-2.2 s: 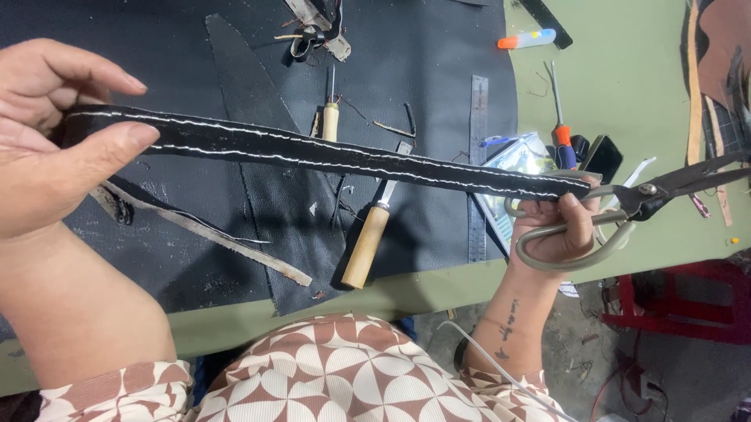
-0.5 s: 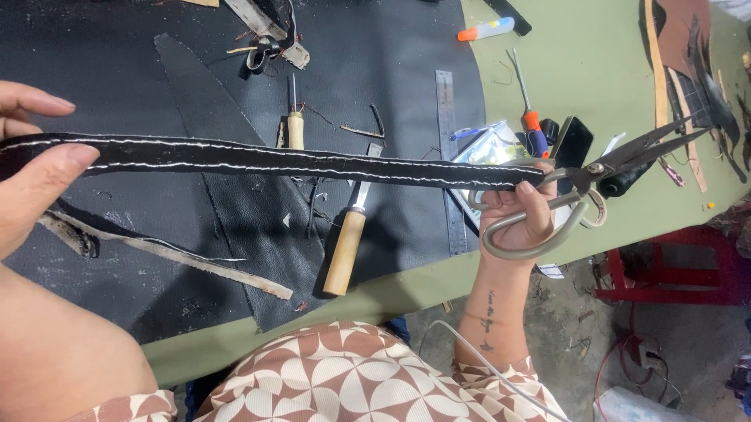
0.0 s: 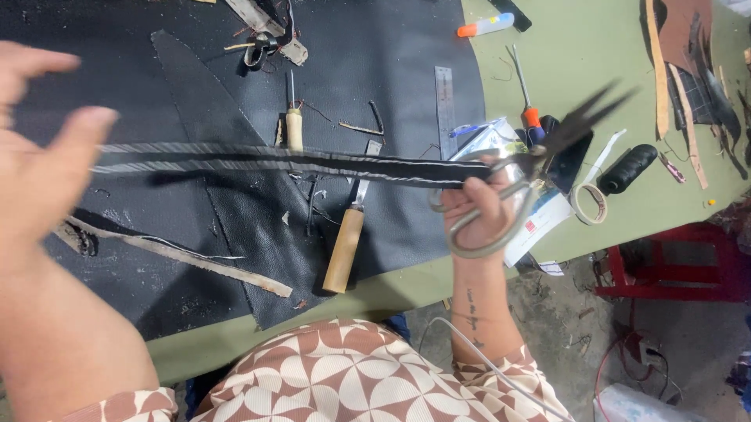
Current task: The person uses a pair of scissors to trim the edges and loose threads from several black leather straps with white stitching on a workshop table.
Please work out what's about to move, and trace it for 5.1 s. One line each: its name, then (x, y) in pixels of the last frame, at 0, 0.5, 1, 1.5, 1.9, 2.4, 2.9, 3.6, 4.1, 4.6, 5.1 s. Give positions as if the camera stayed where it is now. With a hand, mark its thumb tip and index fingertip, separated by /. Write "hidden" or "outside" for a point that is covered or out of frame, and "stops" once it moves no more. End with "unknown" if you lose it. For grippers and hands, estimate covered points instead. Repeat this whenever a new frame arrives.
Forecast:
large metal scissors: (534, 162) (417, 167) (356, 241) (352, 242) (352, 240) (353, 238) (352, 239) (353, 235) stops
black leather strap with white stitching: (252, 157) (218, 186) (148, 193) (143, 194) (177, 207) (176, 207) (188, 214) (188, 212) (183, 208) (186, 211) (193, 218)
left hand: (103, 113)/(82, 67) (339, 201)/(345, 202) (277, 167)/(286, 168) (277, 166)/(283, 175) (309, 183)/(312, 199) (305, 182)/(315, 201) (319, 197)/(323, 215) (318, 189)/(322, 208) (308, 181)/(312, 206) (309, 178)/(311, 211) (314, 189)/(313, 222)
right hand: (466, 179)/(474, 162) (367, 201)/(373, 179) (366, 327)/(334, 238) (374, 325)/(329, 237) (378, 320)/(328, 239) (379, 309)/(344, 267) (380, 326)/(324, 245) (370, 308)/(338, 254) (364, 332)/(324, 244) (394, 339)/(323, 241) (391, 334)/(328, 248)

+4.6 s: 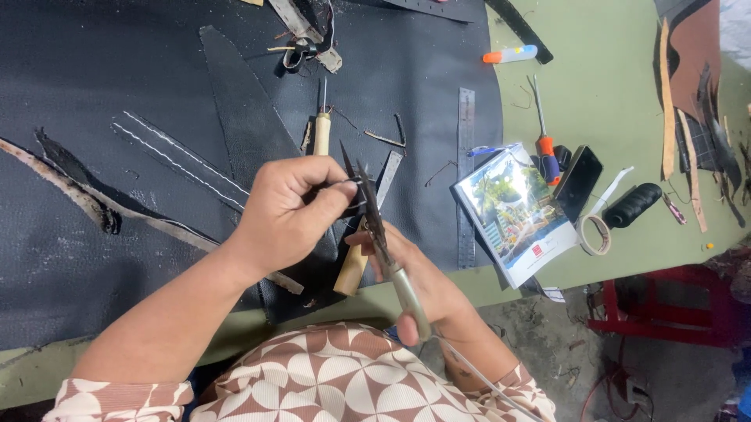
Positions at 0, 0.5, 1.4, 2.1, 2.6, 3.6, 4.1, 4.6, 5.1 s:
large metal scissors: (377, 232) (378, 234) (382, 234) (381, 235) (376, 232) (411, 218) (412, 216) (411, 217) (422, 220)
black leather strap with white stitching: (235, 197) (241, 205) (250, 199) (240, 197) (240, 198) (243, 196) (253, 205) (257, 202) (264, 216)
left hand: (352, 178)/(349, 210) (356, 189)/(351, 220) (363, 193)/(366, 219) (354, 180)/(356, 207) (358, 178)/(358, 206) (357, 182)/(356, 209) (370, 198)/(375, 216) (371, 202)/(376, 218) (391, 229)/(407, 235)
right hand: (418, 342)/(349, 242) (415, 337)/(352, 249) (420, 335)/(351, 246) (426, 336)/(349, 248) (411, 323)/(357, 255) (387, 250)/(379, 242) (386, 246)/(380, 237) (384, 248)/(380, 236) (388, 239)/(391, 229)

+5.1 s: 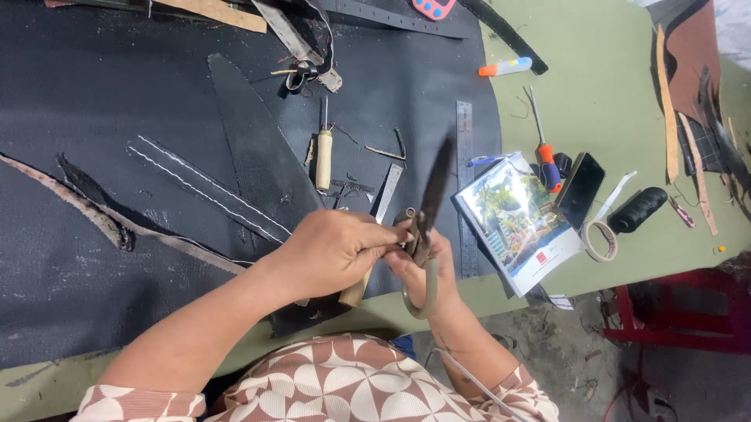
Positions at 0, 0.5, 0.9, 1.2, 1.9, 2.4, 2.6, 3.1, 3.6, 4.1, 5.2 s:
large metal scissors: (421, 229) (557, 216) (629, 216) (624, 213) (443, 209) (360, 237) (358, 238) (361, 236) (363, 235) (368, 234) (370, 237)
black leather strap with white stitching: (268, 229) (343, 212) (351, 166) (313, 152) (175, 190) (274, 181) (294, 178) (305, 183) (310, 188) (321, 198) (323, 199)
left hand: (389, 238)/(404, 243) (327, 224)/(349, 206) (206, 152)/(205, 145) (136, 130)/(133, 120) (136, 79)/(123, 77) (287, 145)/(298, 159) (307, 174)/(319, 186) (326, 183)/(333, 195) (331, 183)/(340, 195) (342, 199)/(351, 210) (348, 197)/(355, 208)
right hand: (388, 248)/(391, 239) (494, 214)/(502, 212) (569, 208)/(564, 216) (563, 198)/(566, 209) (430, 217)/(417, 216) (350, 308)/(345, 237) (358, 315)/(344, 245) (379, 323)/(339, 243) (393, 315)/(351, 262) (401, 324)/(339, 243) (390, 324)/(346, 243)

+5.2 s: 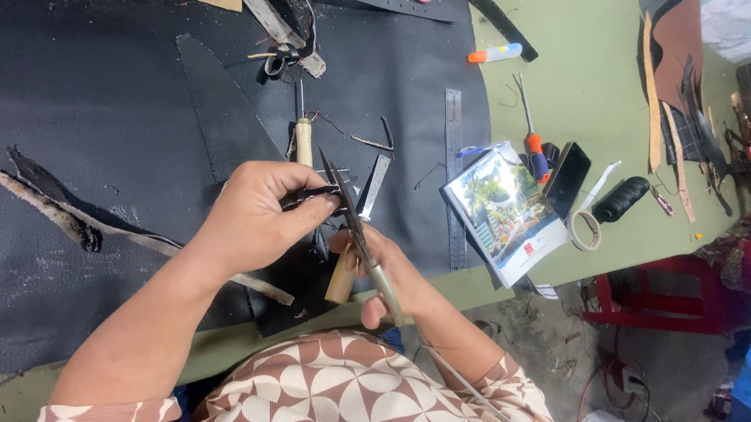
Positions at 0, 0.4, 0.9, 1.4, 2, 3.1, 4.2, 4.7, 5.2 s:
large metal scissors: (358, 234) (397, 215) (383, 229) (365, 259) (366, 247) (414, 225) (491, 204) (486, 201) (479, 198)
black leather strap with white stitching: (307, 197) (306, 193) (313, 194) (298, 220) (221, 202) (223, 206) (301, 234) (300, 233) (304, 237)
left hand: (334, 195)/(342, 206) (326, 191)/(341, 199) (324, 185)/(338, 186) (326, 195)/(338, 174) (341, 226)/(357, 191) (359, 245)/(378, 207) unknown
right hand: (381, 328)/(332, 240) (389, 245)/(362, 230) (380, 275)/(352, 240) (385, 315)/(342, 270) (393, 299)/(353, 276) (381, 233)/(375, 229) (448, 211)/(452, 210) (443, 212)/(444, 211) (434, 207)/(436, 204)

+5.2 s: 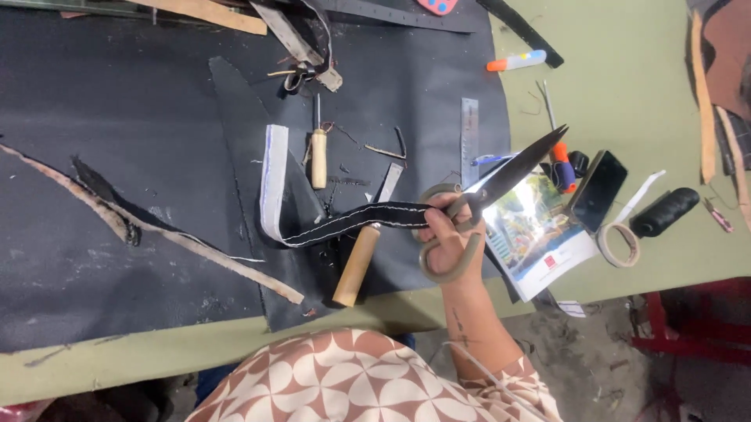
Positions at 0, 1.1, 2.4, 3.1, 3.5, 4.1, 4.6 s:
large metal scissors: (475, 202) (405, 222) (412, 216) (395, 228) (372, 248) (337, 248) (332, 232)
black leather strap with white stitching: (303, 238) (221, 152) (240, 143) (226, 148) (224, 143) (126, 75) (128, 89)
left hand: outside/(112, 361) (107, 64)/(93, 40) (263, 177)/(260, 167) (281, 204)/(240, 197) (260, 207)/(246, 206) (209, 116)/(161, 57) (235, 150)/(173, 68)
right hand: (430, 211)/(433, 207) (367, 238)/(370, 235) (376, 232)/(374, 223) (359, 252)/(360, 238) (343, 266)/(346, 249) (331, 299)/(338, 246) (331, 293)/(329, 229)

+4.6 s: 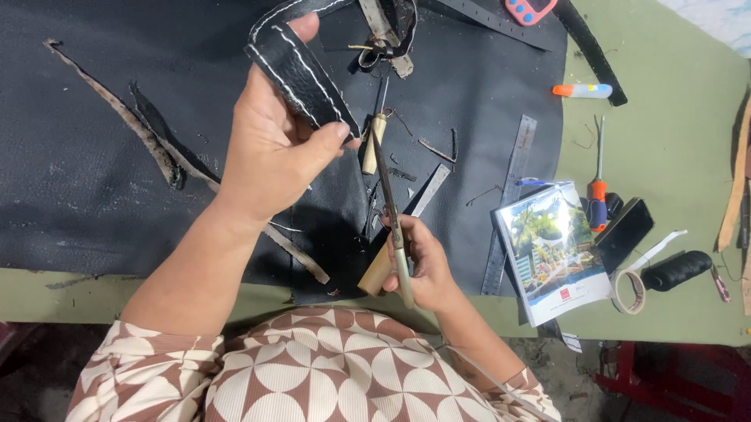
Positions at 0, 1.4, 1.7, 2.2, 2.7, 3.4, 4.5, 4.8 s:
large metal scissors: (394, 225) (396, 226) (395, 230) (393, 235) (404, 236) (399, 229) (416, 237) (416, 236)
black leather strap with white stitching: (268, 38) (322, 72) (322, 69) (310, 47) (340, 67) (343, 74) (374, 97) (377, 99)
left hand: (347, 126)/(318, 27) (378, 176)/(380, 72) (376, 167)/(380, 83) (370, 158)/(357, 47) (388, 186)/(391, 81) (383, 174)/(384, 86) (402, 197)/(404, 91) (406, 200)/(405, 95)
right hand: (388, 286)/(385, 220) (414, 289)/(382, 260) (409, 285)/(377, 258) (413, 307)/(371, 249) (429, 317)/(372, 225) (410, 287)/(382, 262) (427, 303)/(387, 218) (423, 284)/(397, 262)

